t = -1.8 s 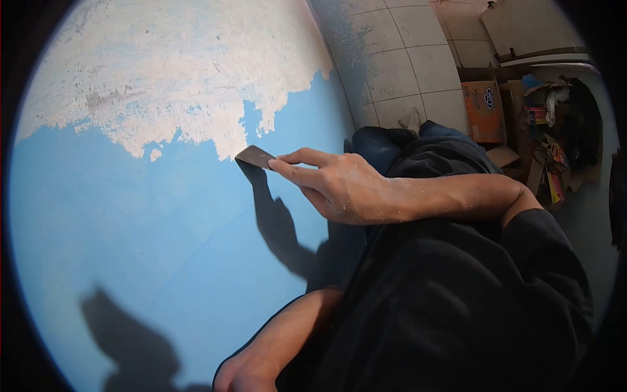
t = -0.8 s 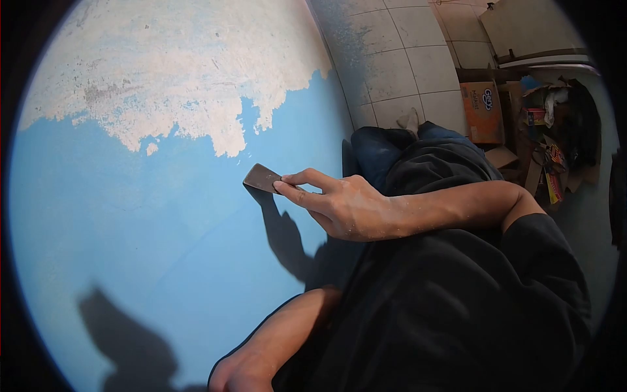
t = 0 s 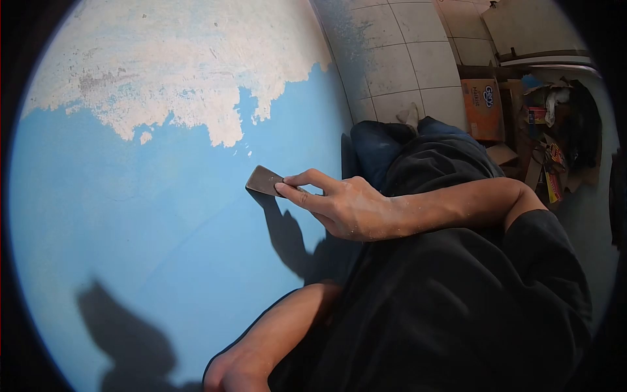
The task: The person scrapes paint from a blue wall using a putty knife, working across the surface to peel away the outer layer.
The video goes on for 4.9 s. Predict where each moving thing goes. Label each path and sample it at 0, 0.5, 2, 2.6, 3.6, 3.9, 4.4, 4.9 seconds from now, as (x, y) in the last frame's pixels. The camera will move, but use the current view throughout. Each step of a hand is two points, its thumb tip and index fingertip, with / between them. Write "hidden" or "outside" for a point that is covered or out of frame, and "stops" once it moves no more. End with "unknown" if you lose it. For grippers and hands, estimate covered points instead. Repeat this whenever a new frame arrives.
metal putty knife: (271, 183) (257, 116) (249, 109) (255, 119) (248, 122) (246, 123) (245, 118) (247, 118)
right hand: (318, 207)/(278, 185) (292, 141)/(264, 117) (285, 133)/(260, 115) (291, 145)/(267, 125) unknown

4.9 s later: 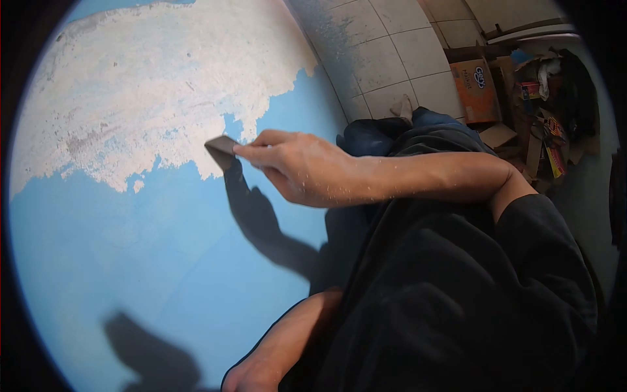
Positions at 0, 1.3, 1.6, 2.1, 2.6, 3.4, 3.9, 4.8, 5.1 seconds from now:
metal putty knife: (230, 147) (235, 134) (236, 130) (235, 111) (226, 127) (239, 116) (239, 150) (248, 130) (247, 123)
right hand: (263, 164)/(241, 147) (264, 147)/(248, 137) (266, 142)/(248, 132) (265, 133)/(246, 123) (257, 137)/(243, 131) (264, 132)/(250, 126) (273, 166)/(251, 154) (276, 150)/(256, 139) (272, 141)/(255, 130)

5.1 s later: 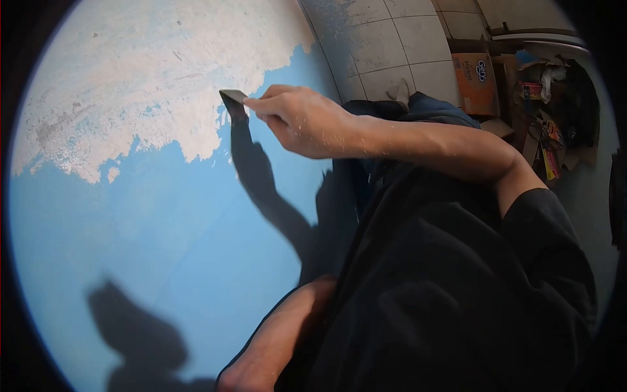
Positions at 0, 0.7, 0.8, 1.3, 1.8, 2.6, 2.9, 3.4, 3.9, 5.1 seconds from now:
metal putty knife: (240, 98) (244, 104) (246, 127) (248, 113) (247, 138) (236, 108) (233, 110) (236, 122) (237, 98) (236, 136)
right hand: (267, 119)/(248, 106) (274, 126)/(257, 117) (278, 141)/(257, 131) (278, 141)/(257, 126) (281, 155)/(258, 139) (270, 136)/(244, 118) (270, 137)/(244, 119) (268, 138)/(247, 122) (266, 123)/(245, 111) (276, 151)/(244, 128)

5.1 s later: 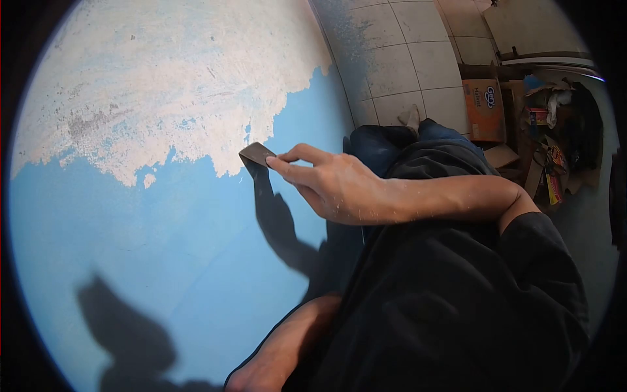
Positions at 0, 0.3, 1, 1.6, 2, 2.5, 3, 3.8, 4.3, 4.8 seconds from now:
metal putty knife: (263, 156) (261, 151) (260, 140) (262, 132) (271, 109) (280, 111) (286, 100) (339, 77) (376, 64) (213, 147)
left hand: outside outside outside outside outside outside outside outside (179, 386)/(172, 386) (205, 368)/(198, 363)
right hand: (299, 173)/(271, 150) (297, 173)/(270, 153) (295, 163)/(270, 143) (293, 154)/(273, 138) (294, 134)/(277, 122) (301, 127)/(289, 119) (306, 114)/(296, 107) (488, 126)/(487, 126) (401, 90)/(379, 71) (274, 185)/(234, 156)

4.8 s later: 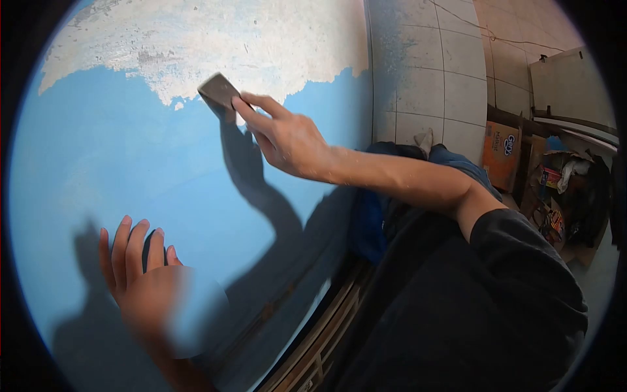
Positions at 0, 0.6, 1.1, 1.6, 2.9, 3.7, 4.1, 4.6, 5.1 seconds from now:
metal putty knife: (229, 99) (260, 107) (247, 112) (238, 86) (303, 108) (294, 123) (289, 126) (299, 114) (300, 118)
left hand: (158, 249)/(155, 239) (155, 244)/(151, 230) (163, 235)/(158, 221) (164, 233)/(157, 219) (153, 231)/(148, 222) (163, 253)/(161, 236) stops
right hand: (263, 139)/(241, 109) (271, 111)/(260, 97) (258, 122)/(250, 92) (248, 102)/(243, 73) (307, 129)/(303, 114) (297, 141)/(296, 124) (297, 141)/(294, 124) (304, 136)/(301, 122) (308, 131)/(302, 117)

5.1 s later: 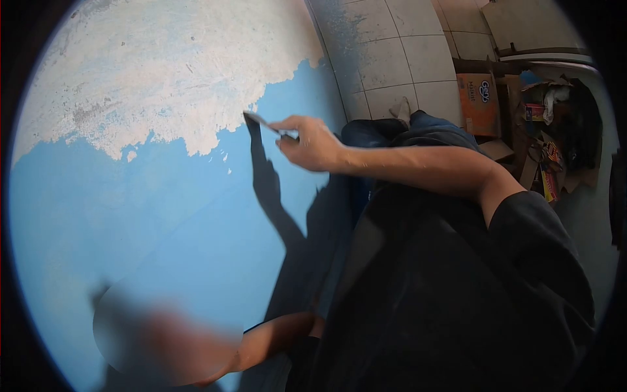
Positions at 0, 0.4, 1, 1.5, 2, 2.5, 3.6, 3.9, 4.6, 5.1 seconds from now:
metal putty knife: (268, 125) (269, 115) (283, 116) (261, 134) (271, 123) (271, 115) (270, 113) (272, 114) (272, 118) (271, 124)
left hand: (170, 327)/(161, 309) (169, 325)/(161, 309) (173, 327)/(162, 311) (172, 324)/(163, 311) (171, 324)/(162, 310) (166, 320)/(159, 305) (168, 322)/(161, 307) (169, 321)/(161, 305) (170, 314)/(162, 301) (168, 313)/(160, 301)
right hand: (281, 137)/(271, 124) (282, 137)/(275, 127) (292, 139)/(288, 121) (283, 150)/(269, 129) (284, 144)/(271, 119) (280, 132)/(272, 115) (278, 126)/(273, 112) (280, 129)/(274, 113) (283, 133)/(275, 116) (278, 141)/(273, 121)

